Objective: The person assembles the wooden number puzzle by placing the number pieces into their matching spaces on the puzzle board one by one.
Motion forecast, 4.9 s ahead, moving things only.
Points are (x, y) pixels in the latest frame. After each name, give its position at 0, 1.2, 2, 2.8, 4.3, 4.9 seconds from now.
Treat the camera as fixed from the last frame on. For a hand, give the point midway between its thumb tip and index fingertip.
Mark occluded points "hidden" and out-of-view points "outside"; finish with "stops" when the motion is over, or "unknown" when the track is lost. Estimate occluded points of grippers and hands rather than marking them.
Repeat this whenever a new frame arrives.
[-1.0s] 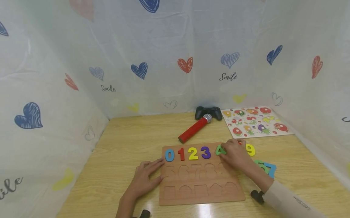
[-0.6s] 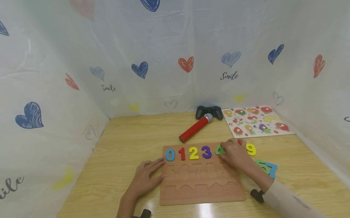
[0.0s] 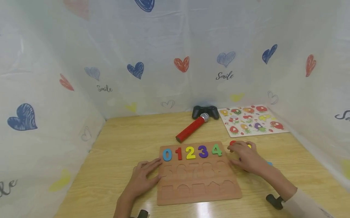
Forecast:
purple number 5 piece: hidden (247, 164) (243, 163) (238, 164) (220, 169) (213, 170)
right hand: (228, 157) (243, 165) (240, 165) (235, 166) (215, 171) (209, 173)

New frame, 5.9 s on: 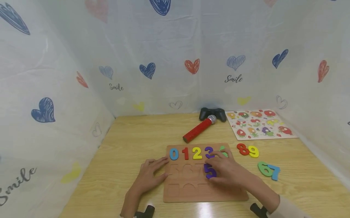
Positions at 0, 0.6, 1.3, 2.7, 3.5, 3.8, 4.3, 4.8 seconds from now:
purple number 5 piece: (210, 171) (203, 171) (195, 171) (177, 171) stops
right hand: (206, 174) (199, 173) (190, 173) (171, 174) (169, 173) (169, 172) (180, 175) (202, 170)

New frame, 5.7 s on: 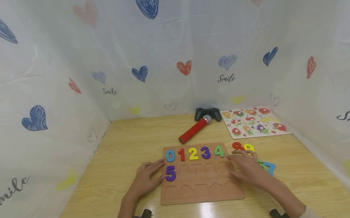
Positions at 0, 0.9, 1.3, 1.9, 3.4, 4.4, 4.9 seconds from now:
green number 6 piece: (262, 165) (262, 165) (261, 167) (260, 167) (239, 167) (228, 168) (222, 168)
right hand: (227, 167) (249, 166) (255, 167) (256, 168) (236, 169) (224, 169) (219, 170)

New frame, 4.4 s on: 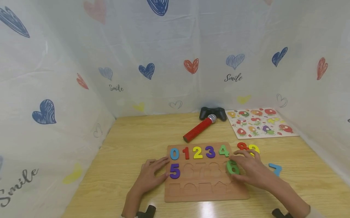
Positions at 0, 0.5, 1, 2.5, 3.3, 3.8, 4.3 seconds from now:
green number 6 piece: (233, 168) (228, 168) (223, 169) (203, 171) (194, 171) (190, 171) (188, 170)
right hand: (229, 169) (224, 170) (218, 170) (198, 172) (189, 171) (185, 172) (183, 173)

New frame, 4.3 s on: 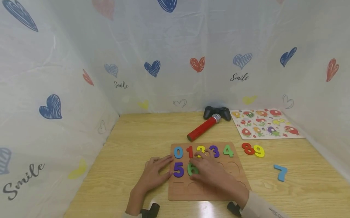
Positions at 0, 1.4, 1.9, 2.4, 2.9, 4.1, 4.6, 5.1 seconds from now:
blue number 7 piece: (282, 171) (282, 171) (282, 171) (282, 171) hidden (282, 172) (279, 171) (269, 170)
right hand: (188, 172) (214, 171) (227, 172) (243, 172) (255, 173) (279, 174) (274, 175) (265, 174)

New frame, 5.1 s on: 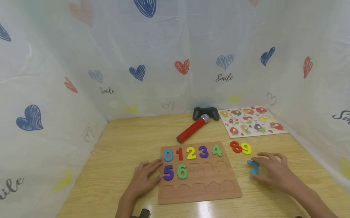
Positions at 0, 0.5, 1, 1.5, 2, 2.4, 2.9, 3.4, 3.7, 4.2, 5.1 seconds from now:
blue number 7 piece: (255, 167) (245, 167) (236, 169) (229, 169) (222, 169) (215, 169) (210, 168) (204, 168) (200, 168) (197, 169) (195, 169)
right hand: (252, 171) (243, 170) (233, 173) (225, 173) (218, 172) (211, 173) (206, 172) (201, 172) (197, 172) (194, 172) (192, 172)

